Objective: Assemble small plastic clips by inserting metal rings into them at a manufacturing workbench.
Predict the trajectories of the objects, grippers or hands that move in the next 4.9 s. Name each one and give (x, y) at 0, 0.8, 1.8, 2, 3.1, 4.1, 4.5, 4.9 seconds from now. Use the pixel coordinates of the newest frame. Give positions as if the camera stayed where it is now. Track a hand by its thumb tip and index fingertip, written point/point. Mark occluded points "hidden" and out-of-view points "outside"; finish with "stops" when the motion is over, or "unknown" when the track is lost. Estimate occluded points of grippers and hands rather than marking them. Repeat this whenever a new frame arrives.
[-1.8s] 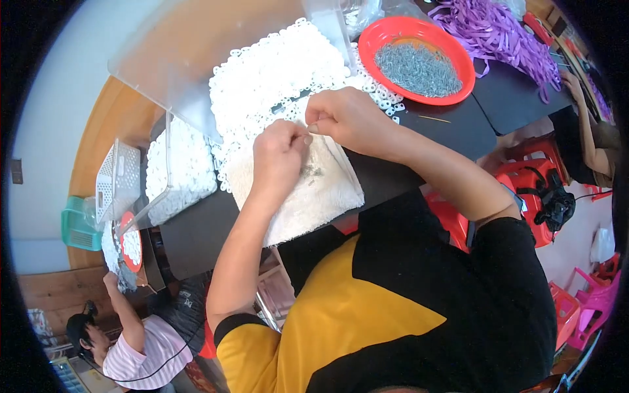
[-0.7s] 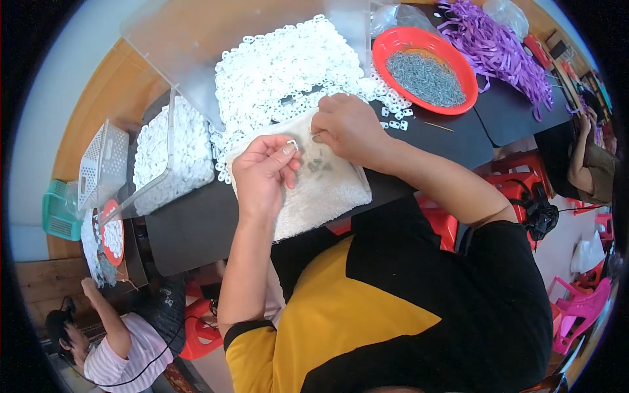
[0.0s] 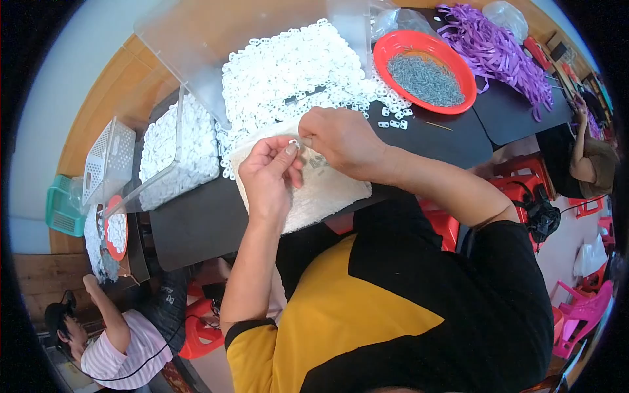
small metal ring: (304, 141) (299, 143) (296, 133) (291, 135) (287, 142) (290, 141) (292, 144) (290, 148)
right hand: (310, 140)/(310, 135) (309, 145)/(307, 137) (306, 134)/(303, 136) (303, 136)/(299, 139) (295, 144)/(294, 144) (300, 140)/(299, 139) (300, 143)/(301, 139) (298, 145)/(298, 141)

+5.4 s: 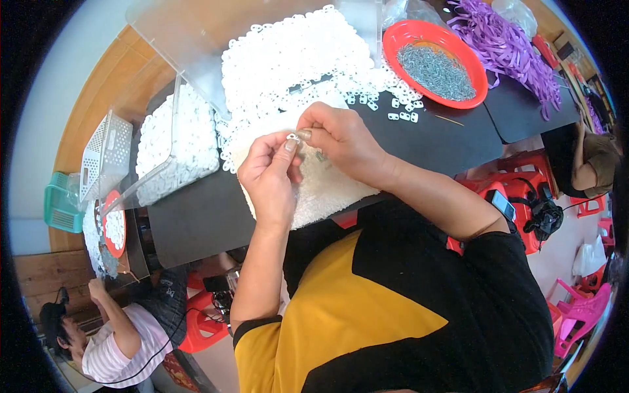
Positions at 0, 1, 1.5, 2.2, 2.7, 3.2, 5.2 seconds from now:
white plastic clip half: (293, 139) (293, 140) (299, 142) (295, 144) (305, 145) (292, 139) (293, 141)
white plastic clip half: hidden hidden hidden hidden (352, 71) (317, 110) (311, 121)
left hand: (290, 141)/(291, 136) (291, 140)/(294, 143) (298, 143)/(299, 145) (295, 144)/(296, 145) (303, 147)/(304, 149) (290, 140)/(294, 142) (291, 142)/(293, 142)
right hand: (306, 134)/(305, 130) (311, 150)/(313, 137) (313, 152)/(317, 139) (358, 116)/(353, 109) (366, 78)/(366, 76) (326, 111)/(322, 106) (322, 126)/(319, 118)

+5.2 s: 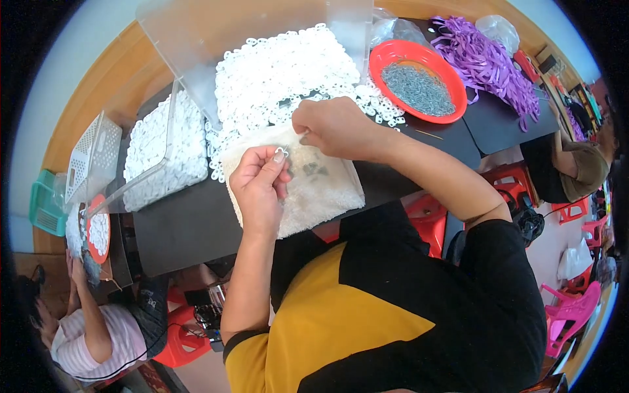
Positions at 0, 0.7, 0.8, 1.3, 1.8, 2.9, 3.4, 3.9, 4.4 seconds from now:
white plastic clip half: (281, 152) (282, 152) (281, 152) (285, 152) (284, 151) (307, 150) (304, 151) (329, 148) (374, 152)
white plastic clip half: (299, 135) (295, 138) (294, 138) (313, 142) (307, 134) (311, 145) (306, 148) (329, 148) (374, 152)
left hand: (279, 153)/(281, 154) (278, 153)/(282, 154) (278, 153)/(281, 154) (281, 153)/(284, 154) (280, 153)/(282, 154) (304, 151)/(305, 153) (303, 154)/(304, 158) (311, 156)/(312, 159) (310, 174)/(307, 172)
right hand: (309, 139)/(306, 132) (311, 138)/(305, 133) (307, 139)/(301, 134) (319, 140)/(323, 135) (312, 135)/(311, 136) (321, 151)/(319, 149) (316, 152)/(314, 156) (341, 151)/(343, 146) (380, 158)/(385, 152)

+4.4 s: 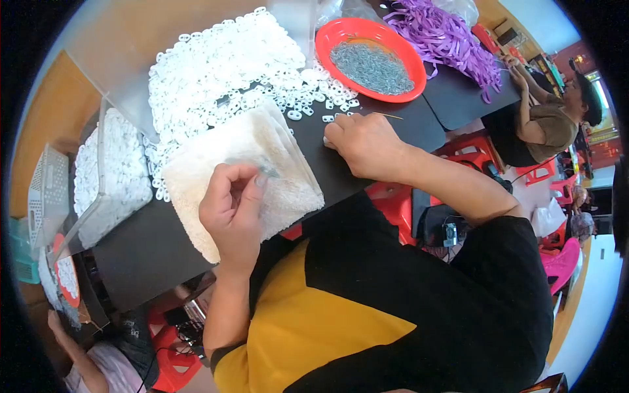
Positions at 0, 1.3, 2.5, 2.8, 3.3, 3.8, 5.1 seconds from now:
white plastic clip half: (327, 140) (287, 195) hidden hidden hidden hidden hidden
white plastic clip half: (327, 140) (287, 195) hidden hidden hidden hidden hidden
white plastic clip half: hidden hidden hidden (292, 117) (304, 113) (310, 124) (275, 183)
left hand: (258, 178)/(255, 176) (293, 203)/(285, 185) (209, 151)/(210, 140) (286, 125)/(289, 115) (299, 116)/(300, 109) (308, 131)/(308, 121) (261, 182)/(270, 174)
right hand: (335, 146)/(339, 139) (299, 193)/(306, 199) (341, 124)/(341, 120) (345, 125)/(347, 123) (351, 122)/(356, 119) (354, 121)/(355, 118) (298, 175)/(286, 170)

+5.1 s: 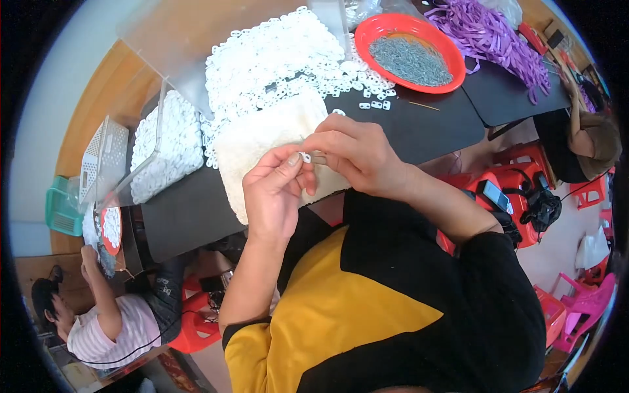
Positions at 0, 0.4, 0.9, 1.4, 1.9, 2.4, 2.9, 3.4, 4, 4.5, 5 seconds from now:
white plastic clip half: (306, 157) (294, 155) (262, 147) (270, 148) (270, 150) (273, 147) (270, 141) (274, 132) stops
left hand: (293, 155)/(303, 151) (284, 154)/(296, 148) (254, 142)/(262, 145) (263, 146)/(268, 144) (265, 148)/(270, 147) (268, 145)/(273, 145) (264, 141)/(270, 142) (268, 131)/(273, 131) (269, 132)/(273, 132) (270, 136)/(273, 135) (274, 137)/(276, 136)
right hand: (328, 153)/(313, 145) (307, 150)/(300, 145) (300, 120)/(297, 113) (311, 137)/(305, 134) (309, 137)/(308, 133) (301, 136)/(298, 131) (289, 138)/(288, 133) (284, 129)/(288, 125) (289, 131)/(290, 124) (283, 139)/(284, 131) (286, 132)/(287, 124)

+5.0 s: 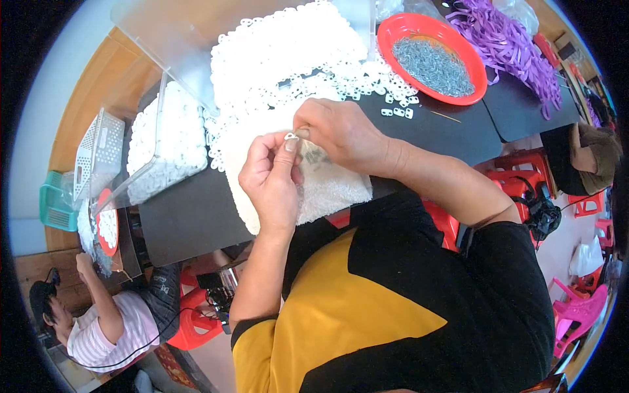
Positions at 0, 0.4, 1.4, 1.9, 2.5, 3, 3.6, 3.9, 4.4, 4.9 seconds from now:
white plastic clip half: (361, 118) (361, 118) (361, 118) (361, 118) (361, 118) (361, 118) (315, 127) (295, 122) stops
right hand: (304, 135)/(305, 126) (300, 143)/(300, 134) (317, 143)/(310, 136) (339, 115)/(337, 111) (365, 118)/(362, 114) (342, 110)/(334, 106) (323, 128)/(327, 121) (302, 127)/(302, 126) stops

